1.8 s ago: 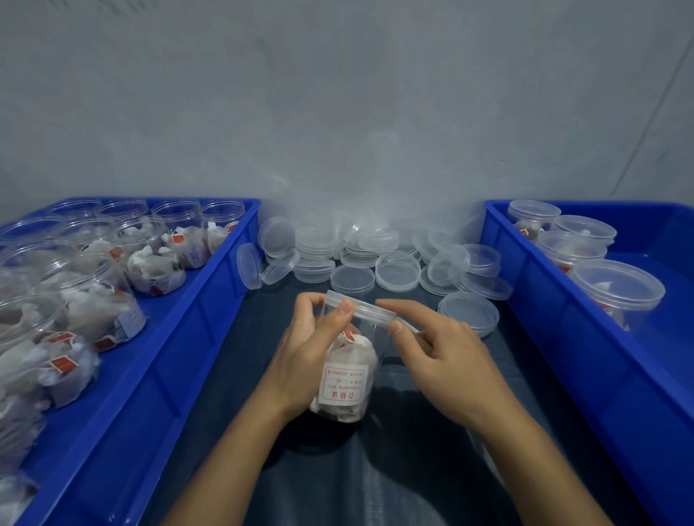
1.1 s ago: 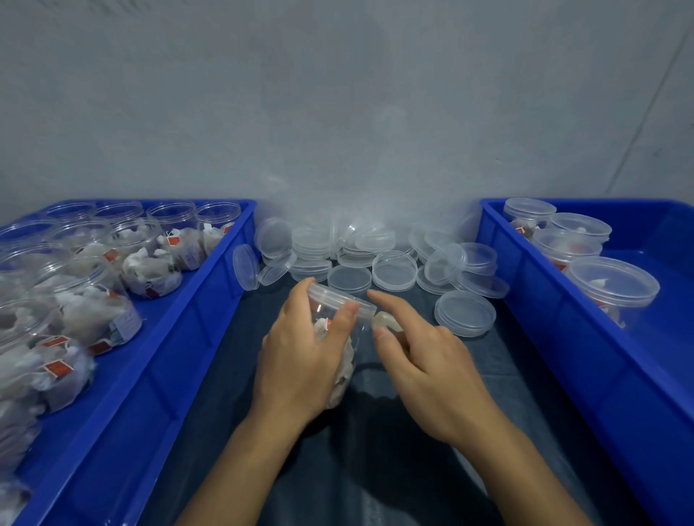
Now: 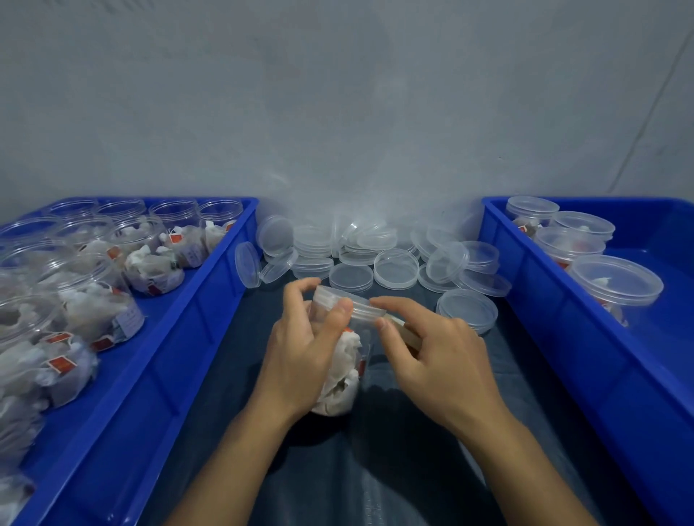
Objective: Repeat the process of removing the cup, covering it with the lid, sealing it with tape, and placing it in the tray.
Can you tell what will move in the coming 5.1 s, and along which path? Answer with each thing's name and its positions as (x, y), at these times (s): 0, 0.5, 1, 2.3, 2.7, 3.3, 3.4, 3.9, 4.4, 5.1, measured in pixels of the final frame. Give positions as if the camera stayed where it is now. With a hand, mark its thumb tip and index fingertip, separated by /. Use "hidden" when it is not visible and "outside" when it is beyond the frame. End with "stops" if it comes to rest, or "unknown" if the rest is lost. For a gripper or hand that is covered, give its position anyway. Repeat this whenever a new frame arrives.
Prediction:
clear plastic jar of tea bags: (340, 352) (334, 336) (336, 352) (340, 352) (338, 354) (341, 363) (342, 364) (336, 355) (329, 355) (333, 359)
left hand: (348, 305)/(330, 291) (367, 308)/(327, 277) (341, 297)/(335, 293) (364, 302)/(336, 302) (350, 301)/(338, 305) (342, 299)/(346, 317) (349, 300)/(343, 312) (366, 307)/(333, 279) (341, 297)/(324, 282) (372, 319)/(316, 280)
right hand: (384, 322)/(371, 301) (385, 326)/(368, 298) (389, 318)/(374, 300) (389, 320)/(371, 295) (389, 318)/(385, 295) (383, 323)/(380, 314) (383, 318)/(380, 312) (377, 322)/(374, 317) (376, 322)/(373, 303) (376, 329)/(378, 312)

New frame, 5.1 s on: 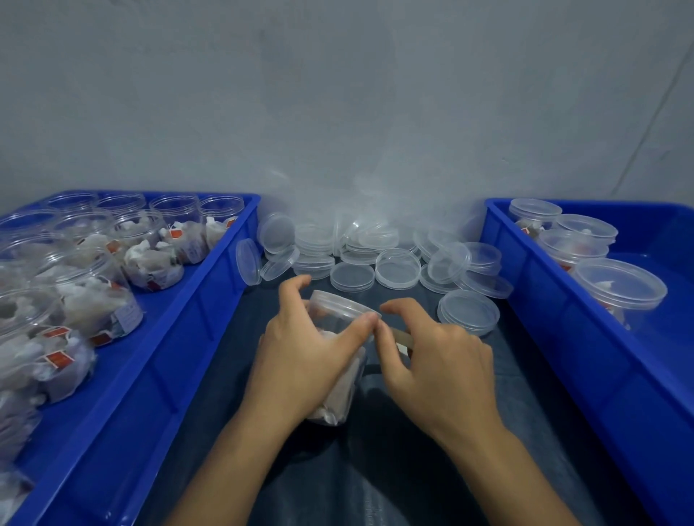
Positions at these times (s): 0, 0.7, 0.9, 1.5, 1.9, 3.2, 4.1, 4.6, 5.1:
clear plastic jar of tea bags: (336, 358) (320, 331) (319, 331) (335, 352) (336, 356) (332, 358) (337, 361) (321, 353) (336, 359)
roll of clear tape: (401, 344) (372, 339) (372, 340) (392, 326) (393, 324) (401, 328) (400, 342) (388, 334) (397, 338)
left hand: (376, 318)/(319, 278) (351, 303)/(309, 277) (357, 305)/(308, 280) (346, 296)/(327, 292) (346, 295)/(333, 294) (325, 286)/(334, 315) (330, 287)/(324, 314) (333, 295)/(324, 306) (335, 294)/(337, 308)
right hand: (380, 329)/(381, 312) (368, 332)/(389, 366) (375, 327)/(393, 361) (401, 328)/(408, 342) (398, 324)/(406, 342) (388, 322)/(377, 302) (378, 326)/(376, 315) (377, 331)/(363, 311) (377, 331)/(405, 354)

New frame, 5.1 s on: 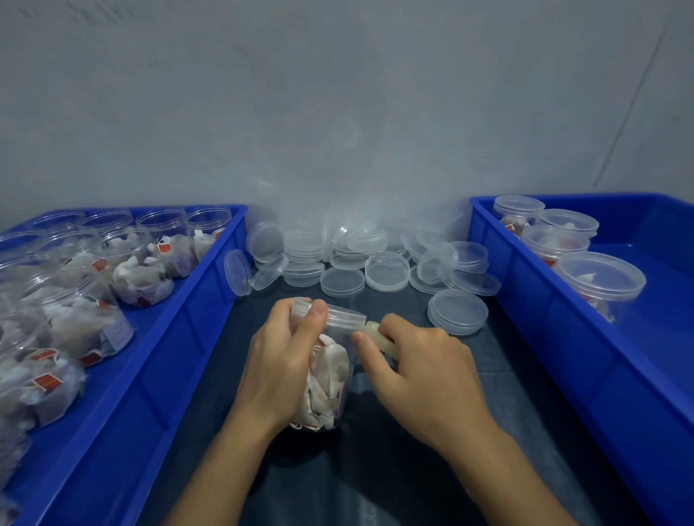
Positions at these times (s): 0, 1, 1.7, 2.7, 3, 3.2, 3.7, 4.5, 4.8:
clear plastic jar of tea bags: (323, 367) (312, 339) (319, 341) (324, 359) (330, 371) (316, 359) (339, 361) (353, 360) (355, 361)
roll of clear tape: (383, 342) (398, 349) (396, 346) (395, 343) (401, 340) (408, 331) (395, 348) (407, 357) (412, 360)
left hand: (318, 302)/(324, 315) (355, 319)/(292, 276) (361, 317)/(302, 284) (363, 322)/(317, 301) (335, 311)/(330, 323) (298, 290)/(347, 326) (329, 306)/(332, 318) (345, 313)/(337, 294) (347, 312)/(339, 293)
right hand: (362, 336)/(392, 357) (371, 330)/(404, 365) (368, 327)/(401, 363) (376, 331)/(404, 363) (385, 329)/(415, 361) (426, 305)/(450, 345) (377, 350)/(413, 374) (355, 333)/(366, 282) (369, 325)/(364, 291)

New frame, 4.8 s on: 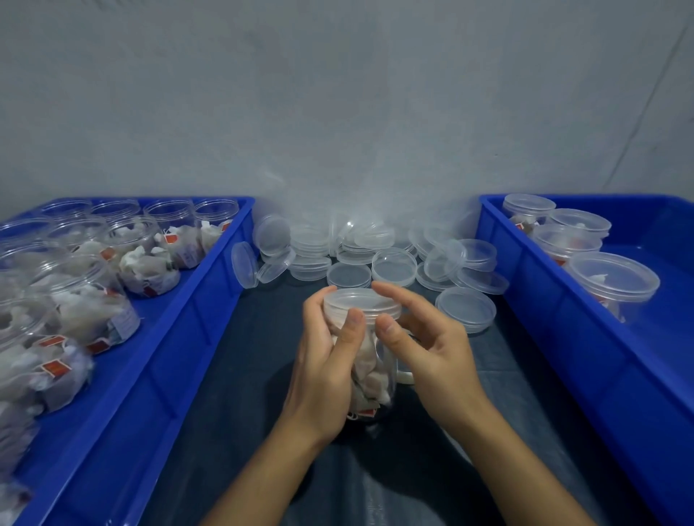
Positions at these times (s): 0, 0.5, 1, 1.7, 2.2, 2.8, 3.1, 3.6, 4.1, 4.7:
clear plastic jar of tea bags: (364, 356) (361, 355) (362, 354) (385, 336) (641, 204) outside outside (662, 349) (648, 334) (633, 317)
roll of clear tape: (406, 371) (406, 371) (406, 371) (406, 371) (406, 371) (406, 371) (406, 371) (406, 371) (406, 371) (404, 339)
left hand: (358, 306)/(349, 287) (350, 307)/(350, 289) (343, 303)/(353, 292) (399, 342)/(362, 270) outside/(621, 178) outside outside (679, 348)/(642, 325) (550, 301)/(541, 278) (330, 350)/(338, 343)
right hand: (379, 319)/(375, 286) (387, 313)/(373, 288) (383, 316)/(376, 287) (366, 315)/(385, 275) (633, 156)/(637, 85) outside outside (645, 343)/(645, 287) (525, 268)/(538, 251) (381, 363)/(383, 346)

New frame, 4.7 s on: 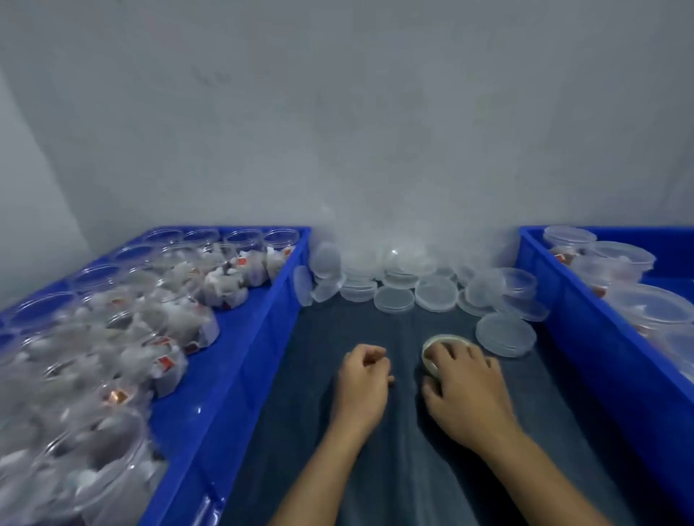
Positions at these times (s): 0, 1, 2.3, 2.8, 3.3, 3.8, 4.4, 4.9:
roll of clear tape: (448, 357) hidden (446, 338) stops
clear plastic jar of tea bags: (281, 253) (276, 259) (366, 316) stops
round clear plastic lid: (395, 299) hidden hidden hidden (406, 313) (408, 311) (409, 307) (416, 271)
left hand: (380, 364)/(388, 358) (315, 305)/(284, 281) (392, 342)/(359, 304) (394, 338)/(360, 301) stops
right hand: (427, 378)/(428, 363) (285, 249)/(282, 249) (380, 314)/(367, 298) (405, 321)/(392, 309) (395, 319)/(402, 315) (398, 310)/(406, 309) (395, 309)/(409, 304) (400, 264)/(402, 260)

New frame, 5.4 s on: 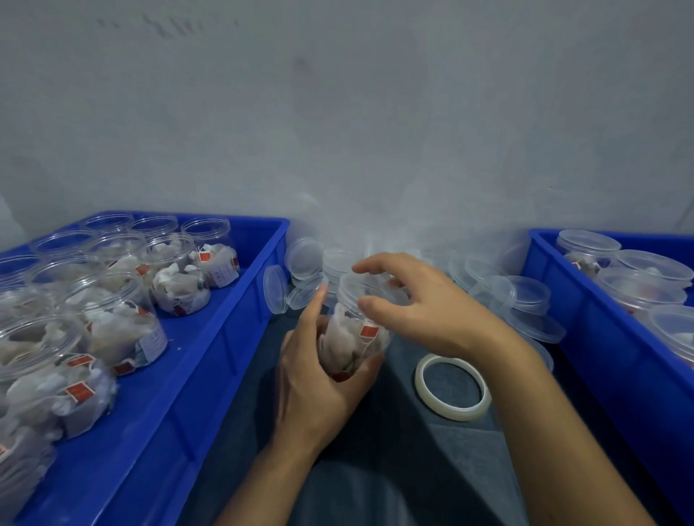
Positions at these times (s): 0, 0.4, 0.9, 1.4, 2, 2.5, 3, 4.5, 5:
clear plastic jar of tea bags: (356, 334) (365, 352) (371, 361) (377, 361) (381, 393) (392, 383) (381, 374) (364, 364) (360, 365)
round clear plastic lid: (374, 293) (384, 310) (392, 321) (391, 323) (398, 339) (410, 346) (395, 337) (366, 322) (363, 325)
left hand: (384, 358)/(325, 287) (377, 362)/(346, 301) (380, 366)/(356, 306) (398, 372)/(368, 303) (386, 366)/(383, 319) (408, 373)/(394, 322) (410, 379)/(384, 318) (400, 363)/(363, 313) (393, 368)/(349, 317)
right hand: (365, 301)/(353, 270) (379, 314)/(367, 290) (386, 321)/(373, 293) (375, 333)/(365, 295) (403, 356)/(368, 318) (376, 325)/(375, 302) (371, 356)/(371, 314) (348, 346)/(342, 285) (339, 331)/(351, 297)

